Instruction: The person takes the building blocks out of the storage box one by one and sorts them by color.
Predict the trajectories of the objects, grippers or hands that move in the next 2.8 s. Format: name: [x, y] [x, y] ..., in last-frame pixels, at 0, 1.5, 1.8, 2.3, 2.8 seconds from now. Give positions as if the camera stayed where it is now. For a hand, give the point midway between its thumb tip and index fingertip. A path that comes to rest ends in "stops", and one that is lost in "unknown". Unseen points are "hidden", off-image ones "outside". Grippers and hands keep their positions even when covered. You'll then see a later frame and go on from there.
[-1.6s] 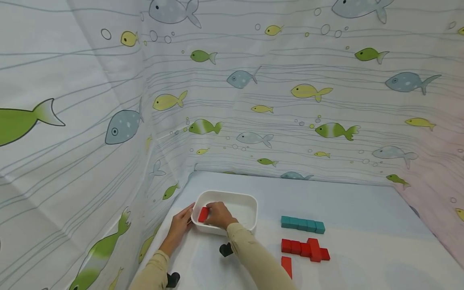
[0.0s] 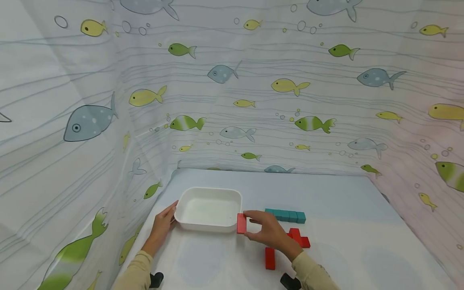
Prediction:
red rectangular block: [241, 223] [282, 257] stops
right hand: [238, 226] [279, 258] stops

